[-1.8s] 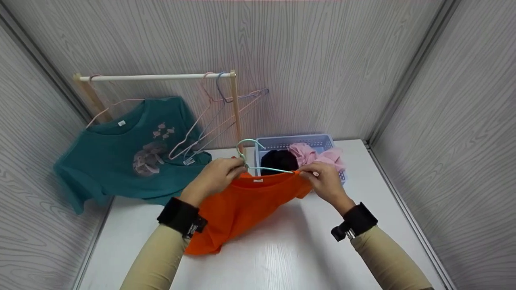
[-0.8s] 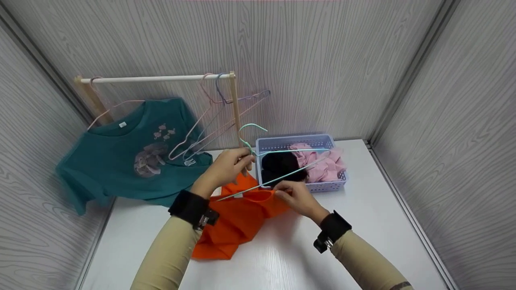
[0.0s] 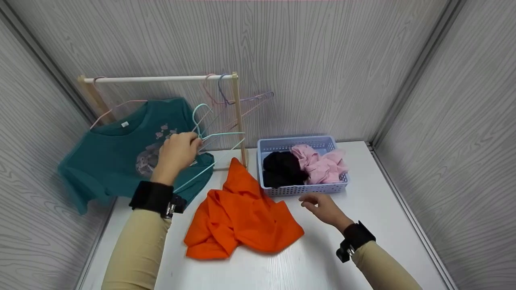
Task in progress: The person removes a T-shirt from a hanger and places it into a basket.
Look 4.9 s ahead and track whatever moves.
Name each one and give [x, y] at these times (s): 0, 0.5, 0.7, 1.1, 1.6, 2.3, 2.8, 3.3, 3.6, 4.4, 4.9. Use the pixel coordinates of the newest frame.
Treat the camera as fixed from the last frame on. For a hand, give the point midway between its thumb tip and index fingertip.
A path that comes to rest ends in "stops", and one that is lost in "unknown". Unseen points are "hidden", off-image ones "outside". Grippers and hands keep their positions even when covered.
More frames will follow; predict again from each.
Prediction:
orange T-shirt: [240, 217] [240, 217] [240, 217] [240, 217] [240, 217] [236, 212] [246, 231] [272, 218] [287, 168] [295, 159] [299, 161]
mint green hanger: [206, 151] [214, 124] [220, 116] [225, 110] [225, 115] [216, 119] stops
left hand: [199, 138] [206, 109] [211, 99] [214, 97] [216, 102] [222, 175] [216, 192] [211, 192] [209, 191] [205, 197] [185, 190]
right hand: [297, 198] [300, 202] [299, 203] [290, 206] [284, 209] [235, 219] [251, 233] [279, 202] [297, 151] [295, 155] [303, 155]

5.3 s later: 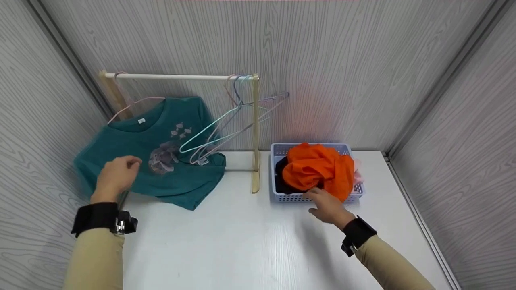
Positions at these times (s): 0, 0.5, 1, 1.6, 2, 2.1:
teal printed T-shirt: [152, 154] [152, 154] [152, 154] [160, 147] [165, 150] hidden
pink hanger: [132, 106] [132, 106] [132, 106] [139, 105] [152, 105] hidden
left hand: [139, 159] [104, 135] [109, 132] [112, 126] [129, 119] unknown
right hand: [302, 199] [301, 224] [305, 229] [303, 230] [299, 232] unknown

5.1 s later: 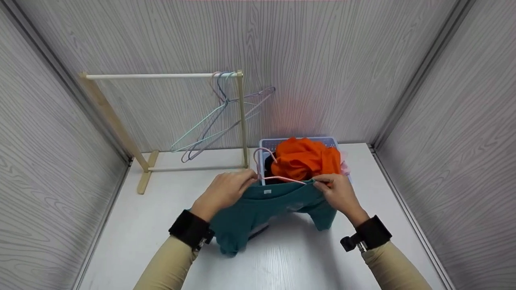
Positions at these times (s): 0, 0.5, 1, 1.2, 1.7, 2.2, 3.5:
teal printed T-shirt: [262, 209] [257, 209] [256, 212] [254, 215] [254, 218] [261, 220] [251, 230]
pink hanger: [263, 179] [247, 181] [251, 175] [262, 173] [284, 157] [284, 157] hidden
left hand: [254, 179] [234, 181] [236, 175] [247, 170] [270, 155] [272, 156] unknown
right hand: [309, 178] [318, 179] [300, 185] [285, 189] [258, 206] [237, 220] unknown

